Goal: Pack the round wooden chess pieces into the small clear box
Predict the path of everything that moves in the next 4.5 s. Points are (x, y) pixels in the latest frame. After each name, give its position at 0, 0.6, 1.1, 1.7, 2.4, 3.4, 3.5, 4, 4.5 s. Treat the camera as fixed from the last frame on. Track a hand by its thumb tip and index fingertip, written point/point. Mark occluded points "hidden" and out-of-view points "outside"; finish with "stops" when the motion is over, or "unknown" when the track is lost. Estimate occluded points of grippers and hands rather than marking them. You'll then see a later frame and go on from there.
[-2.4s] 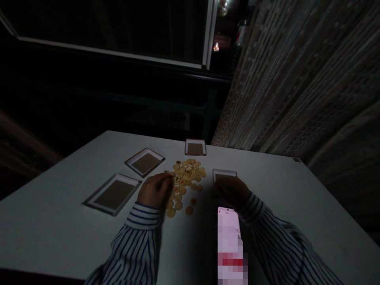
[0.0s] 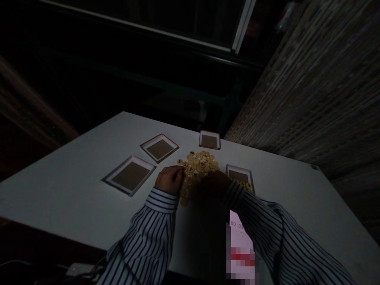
round wooden chess piece with black character: hidden hidden hidden hidden hidden (197, 172) (198, 172) (203, 170) (218, 170)
left hand: (182, 171)/(184, 168) (181, 171)/(184, 169) (181, 172)/(183, 169) (182, 172)/(184, 169) (181, 171)/(183, 168) (195, 173)/(194, 169) (196, 172)/(194, 169) (202, 170)/(200, 166) (217, 170)/(215, 166)
right hand: (203, 188)/(202, 187) (203, 178)/(203, 178) (196, 177)/(197, 175) (195, 177)/(195, 175) (197, 176)/(195, 170) (196, 176)/(196, 169) (196, 177)/(197, 169) (216, 175)/(216, 164) (235, 173)/(233, 166)

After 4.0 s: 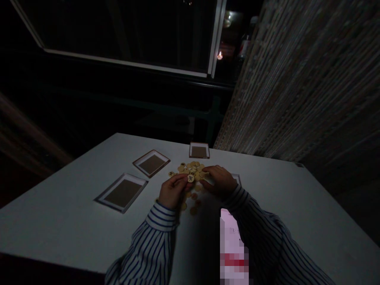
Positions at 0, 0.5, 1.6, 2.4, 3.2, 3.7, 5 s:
round wooden chess piece with black character: (191, 178) (204, 177) (221, 176) hidden hidden hidden hidden
left hand: (189, 178)/(188, 176) (203, 176)/(201, 174) (220, 174)/(220, 173) (222, 178)/(224, 177) (223, 177)/(223, 178) (224, 177)/(225, 178) (219, 183)/(219, 180)
right hand: (202, 182)/(202, 172) (220, 178)/(218, 172) (237, 179)/(233, 176) (233, 177)/(229, 175) (225, 184)/(223, 179) (226, 183)/(223, 179) (238, 181)/(235, 174)

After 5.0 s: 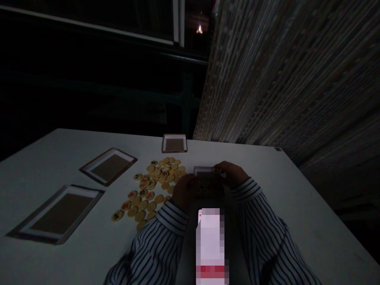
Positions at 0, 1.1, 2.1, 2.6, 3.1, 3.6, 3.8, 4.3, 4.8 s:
right hand: (218, 176)/(214, 169) (218, 177)/(216, 173) (218, 177)/(217, 176) (219, 179)/(217, 177) (219, 179)/(218, 178) (220, 179)/(217, 178) (220, 179)/(218, 178) (220, 179)/(217, 178) (219, 178)/(216, 174)

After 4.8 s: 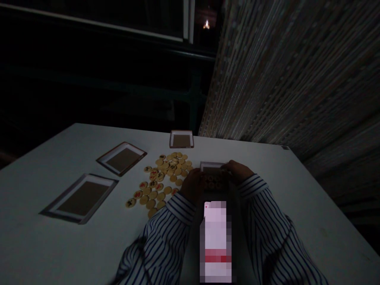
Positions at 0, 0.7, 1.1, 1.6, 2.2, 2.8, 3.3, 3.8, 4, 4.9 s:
left hand: (204, 178)/(205, 175) (204, 184)/(207, 179) (205, 186)/(207, 179) (206, 187)/(207, 180) (203, 188)/(206, 180) (145, 173)/(148, 169) (140, 177)/(144, 173) (139, 177)/(143, 173) (138, 177)/(143, 173) (132, 177)/(135, 173)
right hand: (224, 173)/(221, 169) (230, 184)/(229, 173) (229, 187)/(227, 175) (227, 191)/(225, 177) (233, 185)/(231, 176) (211, 183)/(210, 181) (176, 175)/(177, 172) (170, 172)/(172, 169) (171, 171)/(172, 169) (164, 183)/(167, 181)

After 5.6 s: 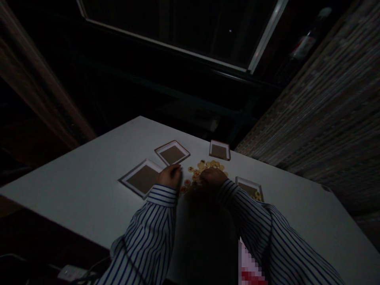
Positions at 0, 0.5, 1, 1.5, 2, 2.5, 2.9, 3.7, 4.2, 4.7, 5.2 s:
left hand: (180, 169)/(180, 166) (177, 169)/(178, 166) (176, 169)/(178, 166) (177, 169)/(178, 166) (176, 169)/(178, 166) (178, 169)/(179, 166) (183, 173)/(183, 169) (196, 180)/(195, 177) (192, 182)/(190, 180) (195, 197)/(193, 191) (196, 218)/(190, 207)
right hand: (203, 180)/(203, 179) (187, 176)/(186, 176) (189, 173)/(188, 174) (197, 177)/(196, 174) (189, 176)/(189, 174) (194, 171)/(194, 171) (218, 172)/(215, 170) (265, 170)/(257, 163) (241, 175)/(236, 170) (229, 189)/(224, 186) (223, 196)/(217, 190)

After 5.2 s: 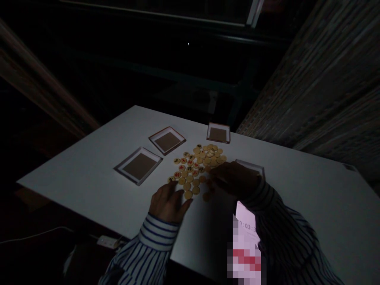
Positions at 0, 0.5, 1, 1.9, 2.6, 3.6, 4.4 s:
left hand: (189, 202)/(183, 192) (190, 198)/(185, 191) (186, 193)/(187, 189) (187, 198)/(184, 192) (188, 196)/(188, 193) (190, 198)/(191, 191) (199, 199)/(200, 191)
right hand: (214, 180)/(209, 174) (215, 182)/(210, 174) (205, 188)/(198, 181) (189, 193)/(192, 193) (206, 197)/(207, 196) (204, 195)/(200, 190) (211, 188)/(207, 183)

